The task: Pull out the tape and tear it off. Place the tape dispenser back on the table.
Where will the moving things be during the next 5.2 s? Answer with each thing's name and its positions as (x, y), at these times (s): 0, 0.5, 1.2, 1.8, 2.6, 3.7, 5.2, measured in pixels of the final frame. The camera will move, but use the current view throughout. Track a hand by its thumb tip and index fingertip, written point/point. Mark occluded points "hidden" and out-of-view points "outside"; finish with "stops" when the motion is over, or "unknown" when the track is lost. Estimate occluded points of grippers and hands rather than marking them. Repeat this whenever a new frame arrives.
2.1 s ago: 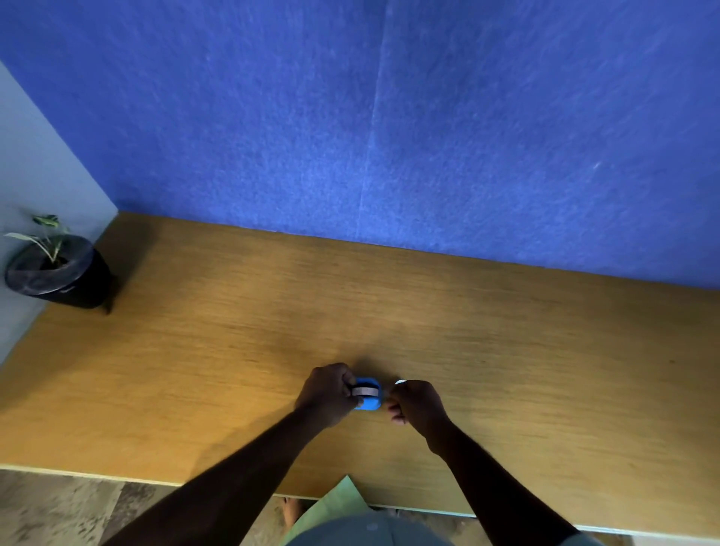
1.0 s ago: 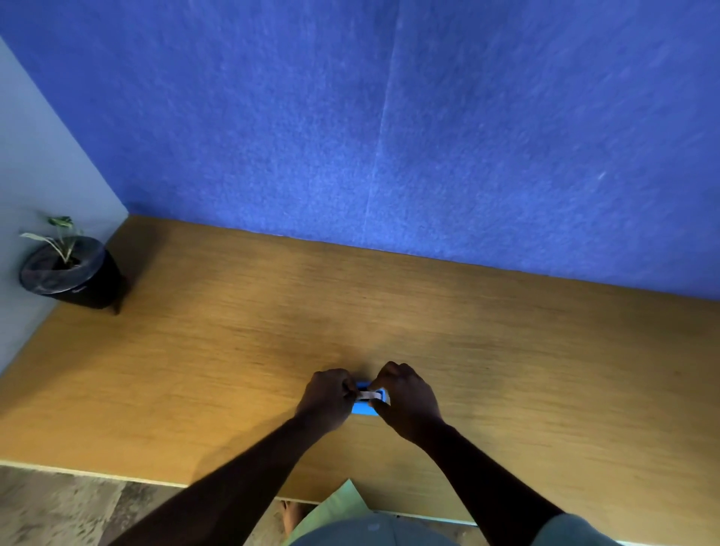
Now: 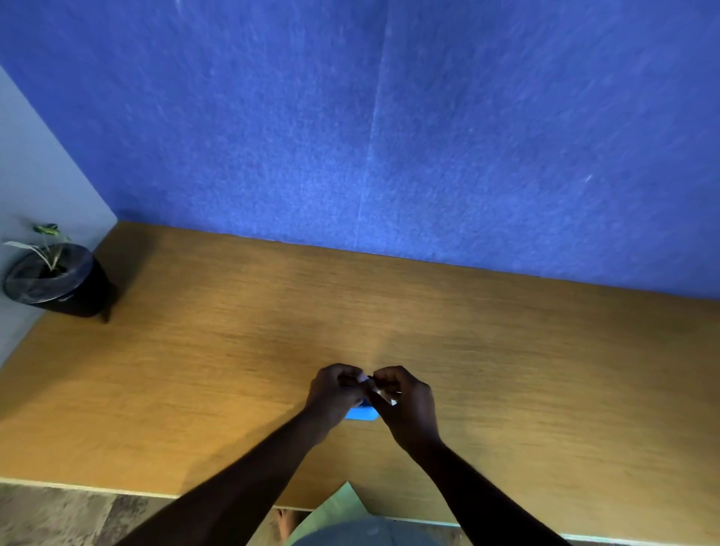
blue tape dispenser: (360, 412) (360, 412) (360, 412) (360, 412) (360, 412) (354, 406) (363, 362)
beige tape roll: (374, 386) (368, 387) hidden hidden (370, 396) (362, 398) (370, 351)
left hand: (372, 386)/(367, 379) (372, 402)/(364, 362) (373, 391)/(364, 389) (372, 392)/(370, 392) (362, 373)/(342, 365) (354, 386)/(346, 382) (347, 345)/(358, 351)
right hand: (369, 389)/(376, 379) (387, 385)/(363, 370) (367, 396)/(361, 384) (369, 398)/(362, 385) (369, 403)/(366, 387) (363, 406)/(360, 384) (378, 367)/(362, 360)

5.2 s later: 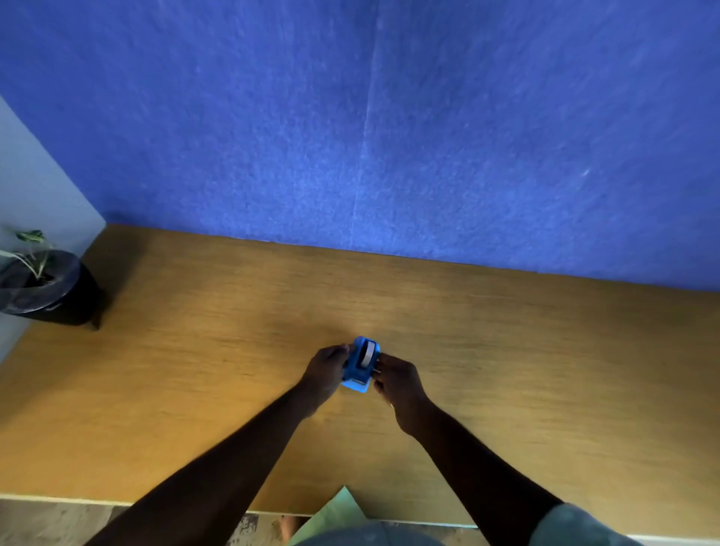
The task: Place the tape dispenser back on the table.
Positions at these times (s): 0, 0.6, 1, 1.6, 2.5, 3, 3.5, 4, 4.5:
blue tape dispenser: (361, 365) (368, 325) (368, 313) stops
beige tape roll: (368, 353) (370, 317) (371, 306) stops
left hand: (345, 348)/(356, 353) (351, 319)/(366, 319) (352, 305)/(364, 305) (353, 307)/(373, 292) (355, 306)/(370, 286) (359, 313)/(366, 290) (359, 311)/(366, 288) (361, 307)/(366, 285) (365, 323)/(365, 289)
right hand: (377, 369)/(360, 362) (385, 333)/(369, 317) (383, 320)/(370, 306) (381, 316)/(378, 328) (371, 320)/(372, 329) (372, 321)/(371, 327) (366, 327)/(368, 339) (368, 329)/(370, 343) (368, 332)/(370, 346)

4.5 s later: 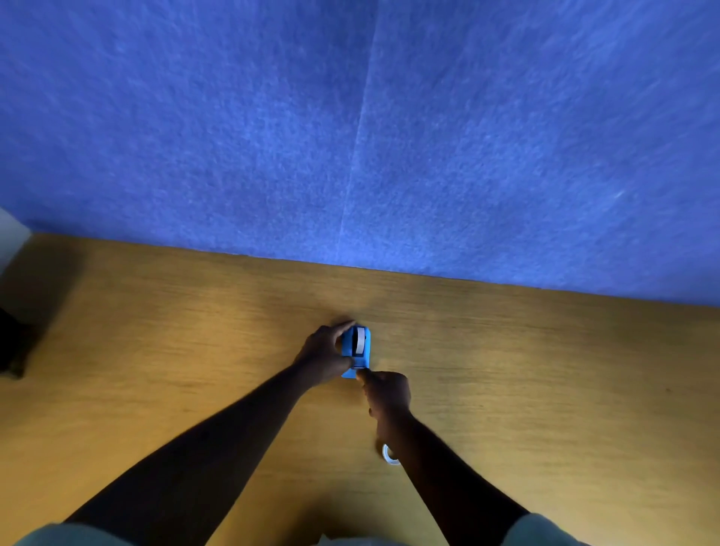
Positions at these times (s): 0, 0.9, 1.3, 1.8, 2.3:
left hand: (353, 363)/(353, 319) (364, 365)/(352, 319) (356, 385)/(339, 326) (346, 360)/(355, 341) (341, 356)/(350, 331)
right hand: (357, 372)/(360, 391) (364, 378)/(361, 394) (379, 365)/(371, 376) (374, 356)/(358, 353) (373, 345)/(357, 341)

